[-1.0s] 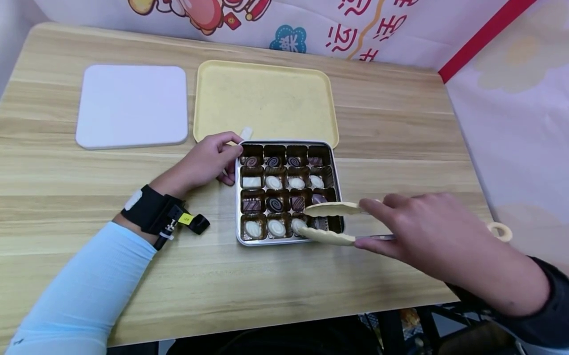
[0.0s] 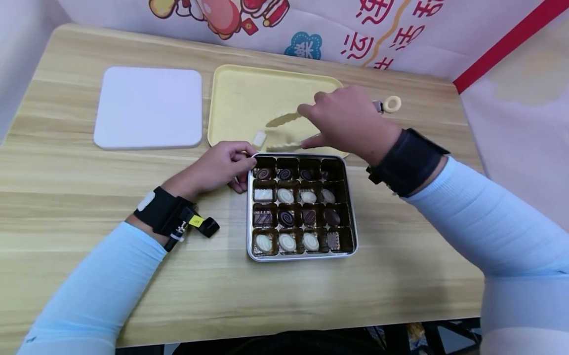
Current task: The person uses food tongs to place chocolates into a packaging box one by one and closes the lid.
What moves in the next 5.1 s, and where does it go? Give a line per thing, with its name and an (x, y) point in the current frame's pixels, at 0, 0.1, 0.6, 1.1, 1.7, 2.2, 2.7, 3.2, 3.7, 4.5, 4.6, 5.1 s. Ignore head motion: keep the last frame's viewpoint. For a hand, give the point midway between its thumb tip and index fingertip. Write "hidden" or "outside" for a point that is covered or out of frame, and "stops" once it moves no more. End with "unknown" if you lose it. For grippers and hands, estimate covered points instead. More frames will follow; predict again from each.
cream-tipped food tongs: (313, 128) (311, 128) (316, 126) (315, 122) (378, 171) (414, 235) (401, 234) (383, 233) (378, 128) (357, 134) stops
white rectangular chocolate: (260, 138) (260, 138) (265, 132) (271, 134) (308, 170) (339, 235) (339, 239) stops
right hand: (302, 133) (298, 132) (305, 136) (304, 131) (356, 173) (390, 239) (387, 245) (381, 246) (369, 126) (349, 122) stops

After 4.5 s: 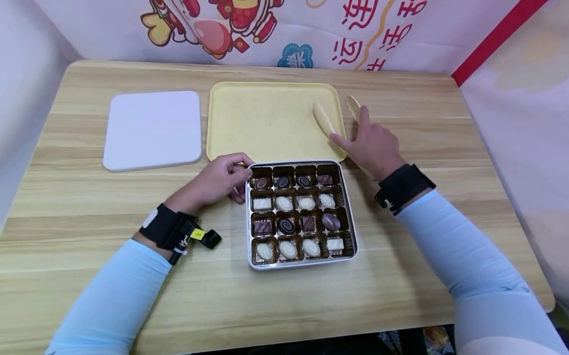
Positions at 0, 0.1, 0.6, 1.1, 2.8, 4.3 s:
white square box lid: (154, 130) (154, 130) (154, 130) (154, 130) (141, 120) hidden
left hand: (251, 173) (251, 173) (251, 174) (255, 167) (91, 109) unknown
right hand: (341, 125) (342, 124) (344, 122) (346, 121) (172, 129) unknown

